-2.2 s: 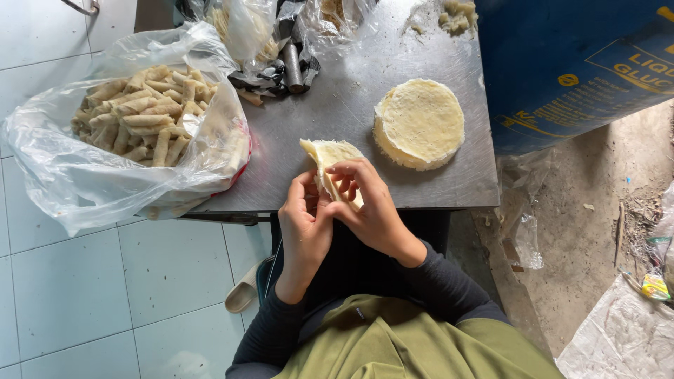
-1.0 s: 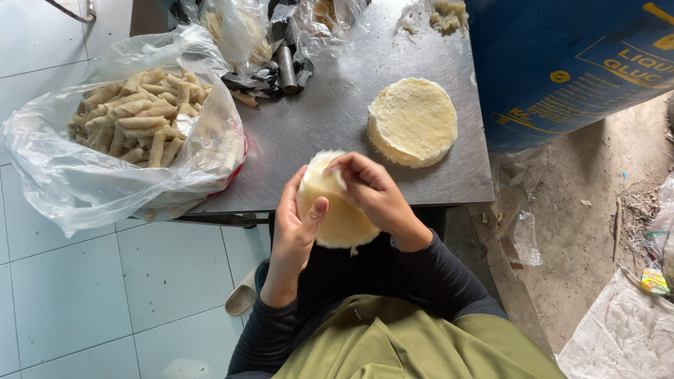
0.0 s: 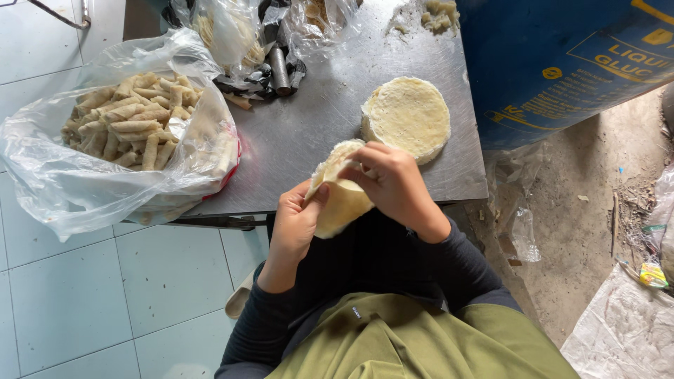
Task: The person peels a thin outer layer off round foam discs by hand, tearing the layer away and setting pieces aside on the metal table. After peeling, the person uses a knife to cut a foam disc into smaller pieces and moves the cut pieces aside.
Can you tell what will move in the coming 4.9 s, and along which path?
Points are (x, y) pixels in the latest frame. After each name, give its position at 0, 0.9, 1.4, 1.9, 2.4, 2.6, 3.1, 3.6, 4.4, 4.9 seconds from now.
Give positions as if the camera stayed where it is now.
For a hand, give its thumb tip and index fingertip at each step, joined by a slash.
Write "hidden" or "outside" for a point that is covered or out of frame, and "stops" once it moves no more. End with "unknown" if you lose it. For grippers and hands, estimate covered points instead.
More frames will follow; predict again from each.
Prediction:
thin stack of pale round wrappers: (335, 195) (294, 147) stops
single thin pale round wrapper: (348, 168) (472, 133) (467, 64) (409, 115) (405, 119) stops
left hand: (324, 186)/(336, 177) (331, 145)/(286, 101) (420, 58)/(423, 55) (374, 135)/(380, 138) (269, 159)/(267, 144) (263, 199)/(260, 179) (278, 188)/(258, 165) (278, 198)/(280, 176) (298, 205)/(298, 189) (294, 196)/(298, 189)
right hand: (343, 175)/(345, 168) (474, 112)/(469, 109) (481, 66)/(488, 56) (430, 152)/(417, 149) (378, 175)/(371, 165) (310, 205)/(304, 186) (298, 169)/(294, 164) (297, 199)/(293, 184) (307, 194)/(303, 183) (316, 197)/(303, 180)

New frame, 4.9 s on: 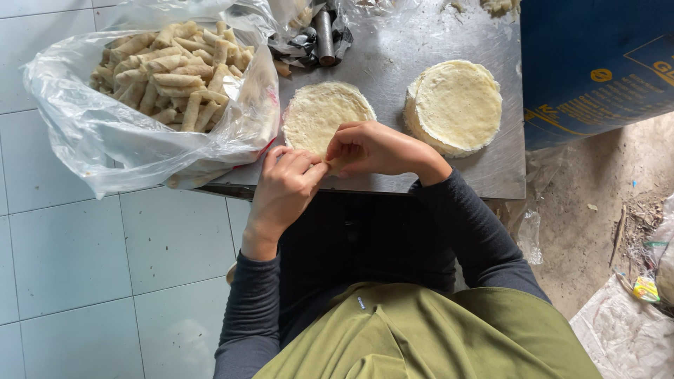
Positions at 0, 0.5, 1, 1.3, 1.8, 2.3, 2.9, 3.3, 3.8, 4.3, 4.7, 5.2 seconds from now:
thin stack of pale round wrappers: (327, 126) (328, 126) (329, 134) (336, 134) (346, 132) (341, 131) (323, 129) (323, 129) (323, 129) (331, 125) stops
single thin pale round wrapper: hidden (328, 124) (323, 119) (326, 114) (353, 72) (437, 3) (516, 44) (456, 107) stops
left hand: (320, 173)/(325, 166) (318, 156)/(313, 144) (339, 183)/(337, 159) (354, 186)/(345, 154) (365, 186)/(350, 153) (365, 186)/(349, 152) (473, 51)/(476, 50) (421, 118)/(424, 125) (402, 126)/(412, 113) (308, 183)/(307, 169) (341, 150)/(319, 126) (337, 142)/(324, 126)
right hand: (342, 177)/(330, 158) (333, 154)/(329, 147) (346, 110)/(337, 110) (323, 109)/(329, 112) (347, 27)/(348, 38) outside (541, 50)/(549, 48) (477, 140)/(467, 138) (485, 147)/(465, 138) (328, 167)/(325, 158) (343, 134)/(336, 134) (344, 133)/(338, 136)

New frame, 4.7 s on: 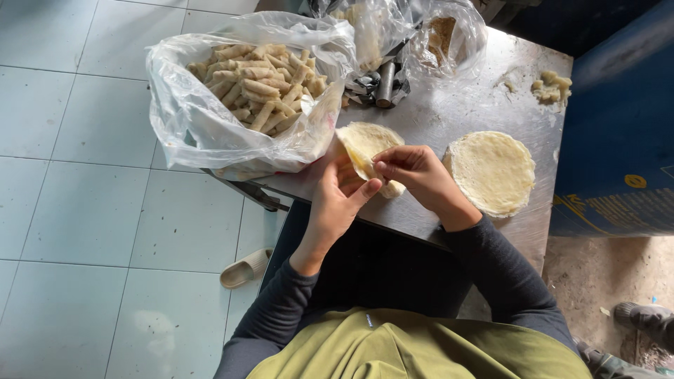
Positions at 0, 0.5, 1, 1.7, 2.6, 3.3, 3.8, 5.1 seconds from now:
thin stack of pale round wrappers: (370, 156) (374, 157) (375, 163) (378, 170) (407, 161) (383, 161) (379, 163) (379, 166)
left hand: (374, 181)/(359, 154) (373, 173)/(364, 156) (379, 175)/(368, 161) (375, 190)/(370, 169) (413, 166)/(407, 147) (381, 163)/(379, 157) (371, 178)/(364, 173) (362, 172)/(355, 156)
right hand: (380, 167)/(373, 165) (381, 166)/(374, 167) (381, 173)/(376, 175) (384, 182)/(379, 184) (421, 155)/(411, 151) (396, 161)/(391, 162) (378, 180)/(375, 180) (374, 179)/(370, 173)

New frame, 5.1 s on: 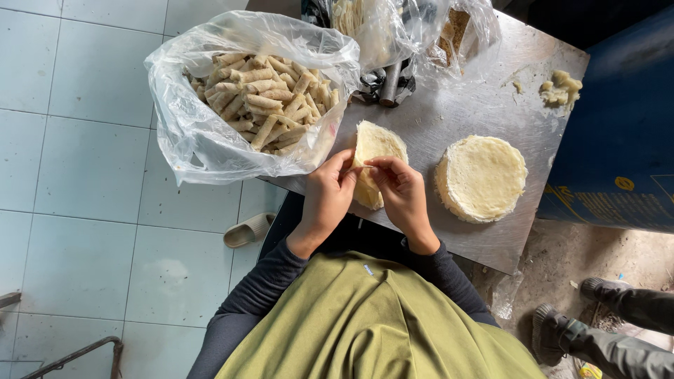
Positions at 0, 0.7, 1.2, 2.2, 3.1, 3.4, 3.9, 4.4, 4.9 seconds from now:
thin stack of pale round wrappers: (378, 160) (381, 161) (380, 165) (392, 167) (381, 181) (389, 162) (386, 187) (368, 166) (376, 186)
single thin pale round wrapper: hidden hidden hidden (409, 158) (398, 168) (402, 161) (451, 180) (389, 160) (430, 175)
left hand: (361, 165)/(356, 148) (360, 169)/(360, 159) (368, 171)/(367, 163) (378, 165)/(379, 157) (380, 154)/(374, 148) (390, 170)/(391, 144) (369, 173)/(383, 166) (353, 149)/(368, 141) (379, 190)/(380, 159)
right hand: (373, 170)/(369, 163) (374, 174)/(381, 160) (368, 183)/(383, 157) (407, 162)/(410, 147) (379, 170)/(391, 152) (401, 159)/(401, 152) (469, 140)/(461, 137) (437, 180)/(422, 151) (419, 179)/(420, 168)

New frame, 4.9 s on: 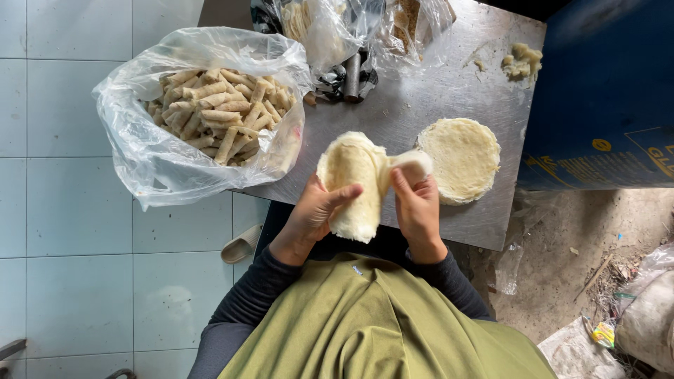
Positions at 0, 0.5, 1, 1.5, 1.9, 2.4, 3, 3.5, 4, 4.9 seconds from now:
thin stack of pale round wrappers: (353, 184) (341, 223) (341, 188) (341, 188) (341, 188) (341, 188) (348, 179) (357, 169) (361, 167) (374, 164)
single thin pale round wrapper: (406, 166) (426, 126) (480, 188) (465, 151) (465, 156) (454, 160) stops
left hand: (358, 188)/(356, 157) (364, 212)/(373, 193) (458, 187)/(477, 117) (445, 146)/(441, 153) (424, 158)/(424, 163) (367, 183)/(365, 173) (362, 225)/(351, 186) (364, 181)/(360, 155) (370, 188)/(369, 164) (363, 182)/(373, 169)
right hand: (397, 172)/(396, 160) (443, 117)/(432, 104) (491, 177)/(494, 165) (474, 178)/(470, 175) (458, 196)/(452, 186) (412, 224)/(416, 202) (368, 198)/(371, 190) (366, 192)/(373, 170) (369, 196)/(379, 176) (410, 160)/(408, 156)

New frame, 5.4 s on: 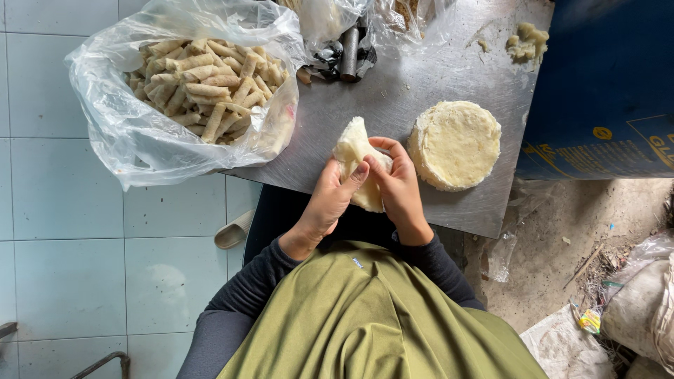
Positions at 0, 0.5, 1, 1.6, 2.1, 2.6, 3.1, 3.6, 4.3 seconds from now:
thin stack of pale round wrappers: (360, 165) (365, 170) (358, 158) (330, 134) (330, 134) (330, 134) (330, 134) (356, 152) (368, 167)
single thin pale round wrapper: (377, 165) (399, 146) (468, 138) (486, 170) (460, 139) stops
left hand: (361, 165)/(365, 152) (344, 175)/(362, 165) (328, 150)/(337, 139) (475, 143)/(482, 133) (424, 143)/(430, 149) (416, 153)/(424, 154) (354, 174)/(352, 162) (362, 163)/(367, 157) (364, 164)/(366, 143)
right hand: (369, 159)/(369, 143) (431, 122)/(421, 124) (532, 96)/(507, 95) (530, 135)/(521, 135) (465, 178)/(457, 171) (459, 190)/(448, 178) (389, 174)/(387, 164) (369, 172)/(377, 155) (369, 166)/(378, 150)

